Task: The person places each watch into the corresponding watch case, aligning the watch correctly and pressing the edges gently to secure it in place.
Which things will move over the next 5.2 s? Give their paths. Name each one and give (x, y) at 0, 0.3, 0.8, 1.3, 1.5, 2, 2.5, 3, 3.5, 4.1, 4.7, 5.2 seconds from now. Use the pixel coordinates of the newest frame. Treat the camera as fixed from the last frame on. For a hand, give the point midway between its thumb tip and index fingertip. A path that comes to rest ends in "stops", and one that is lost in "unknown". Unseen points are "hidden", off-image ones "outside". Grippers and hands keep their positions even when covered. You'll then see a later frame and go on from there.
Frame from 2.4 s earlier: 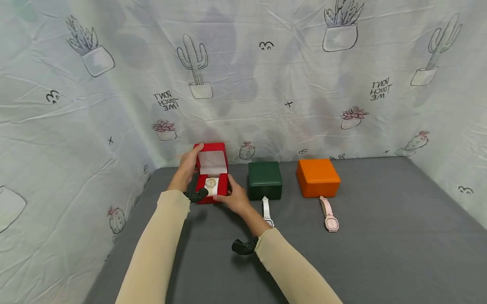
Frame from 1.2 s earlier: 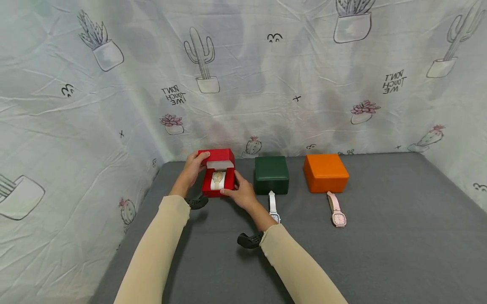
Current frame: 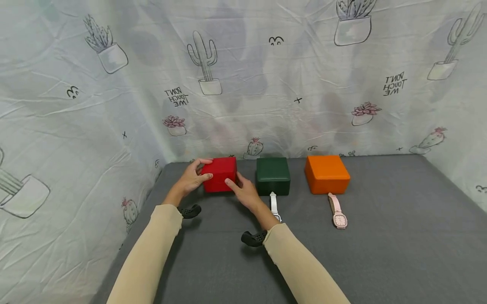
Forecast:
left hand: (210, 169) (209, 174) (209, 178) (218, 170) (227, 169) (248, 168) (262, 171) (266, 175) (267, 175) (266, 170) (264, 161) (261, 150)
right hand: (228, 175) (228, 175) (227, 176) (230, 171) (237, 169) (261, 166) (274, 171) (279, 175) (280, 175) stops

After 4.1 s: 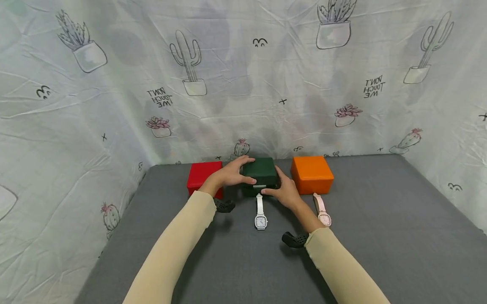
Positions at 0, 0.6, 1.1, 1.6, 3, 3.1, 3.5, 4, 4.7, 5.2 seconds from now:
white watch cushion: hidden (259, 180) (259, 180) (259, 180) (260, 178) (260, 178) (260, 178) (261, 173) (252, 177) (248, 187)
left hand: (253, 171) (250, 162) (248, 152) (244, 142) (257, 179) (257, 179) (258, 179) (260, 173) (249, 177) (244, 187)

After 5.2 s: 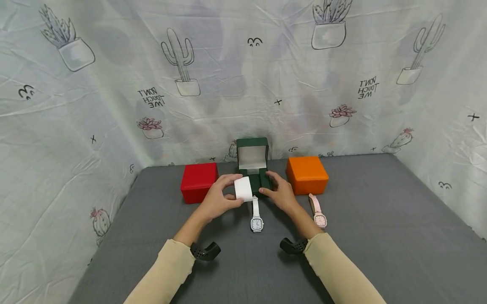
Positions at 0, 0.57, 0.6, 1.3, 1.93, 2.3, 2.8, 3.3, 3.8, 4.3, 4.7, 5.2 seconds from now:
white watch cushion: (243, 189) (242, 191) (242, 191) (242, 190) (241, 190) (242, 190) (242, 191) (244, 192) (248, 193) (250, 194) (252, 194) (254, 198)
white wristwatch: (256, 217) (256, 217) (256, 217) (256, 217) (256, 216) (256, 216) (256, 216) (261, 202) (264, 198) stops
left hand: (240, 188) (240, 190) (240, 190) (239, 190) (239, 189) (239, 190) (238, 190) (241, 192) (245, 193) (248, 194) (249, 195) (251, 199)
right hand: (261, 181) (263, 184) (263, 184) (255, 206) (251, 214) (250, 216) (249, 215) (254, 201) (256, 190) stops

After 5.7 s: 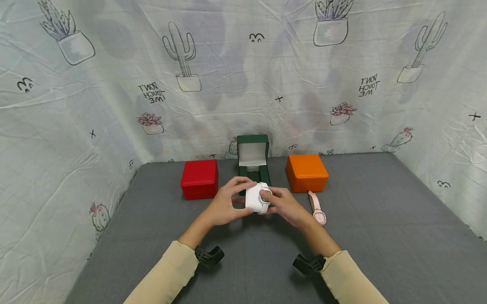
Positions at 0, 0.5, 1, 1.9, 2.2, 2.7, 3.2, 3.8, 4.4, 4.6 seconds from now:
white watch cushion: (256, 198) (252, 196) (253, 195) (255, 192) (257, 193) (259, 197) (259, 199) (257, 188) (256, 179) (256, 178)
white wristwatch: (264, 197) (261, 195) (260, 195) (261, 191) (260, 191) (260, 195) (259, 198) (257, 186) (256, 177) (257, 176)
left hand: (252, 198) (249, 196) (250, 195) (250, 191) (253, 193) (255, 196) (255, 199) (254, 188) (253, 179) (253, 176)
right hand: (256, 192) (260, 190) (259, 190) (259, 187) (258, 187) (259, 191) (259, 193) (257, 184) (257, 174) (257, 172)

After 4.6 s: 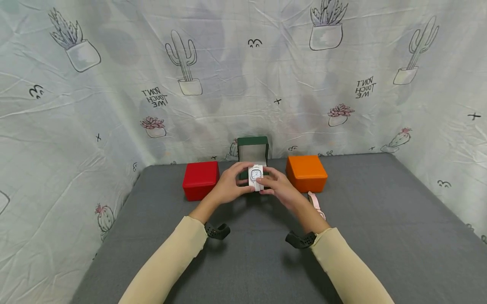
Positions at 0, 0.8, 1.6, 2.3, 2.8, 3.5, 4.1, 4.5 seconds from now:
left hand: (253, 177) (252, 173) (253, 176) (253, 176) (254, 176) (250, 170) (237, 150) (238, 143)

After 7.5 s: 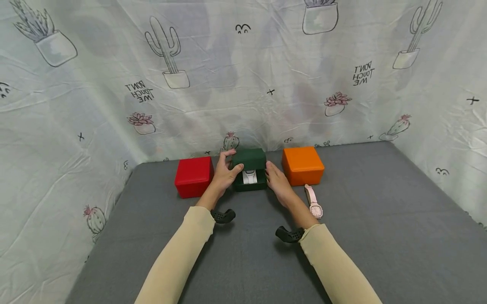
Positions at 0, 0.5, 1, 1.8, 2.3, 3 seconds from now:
left hand: (236, 158) (236, 163) (237, 170) (244, 166) (267, 164) (289, 167)
right hand: (265, 161) (264, 161) (263, 166) (265, 162) (288, 149) (314, 154)

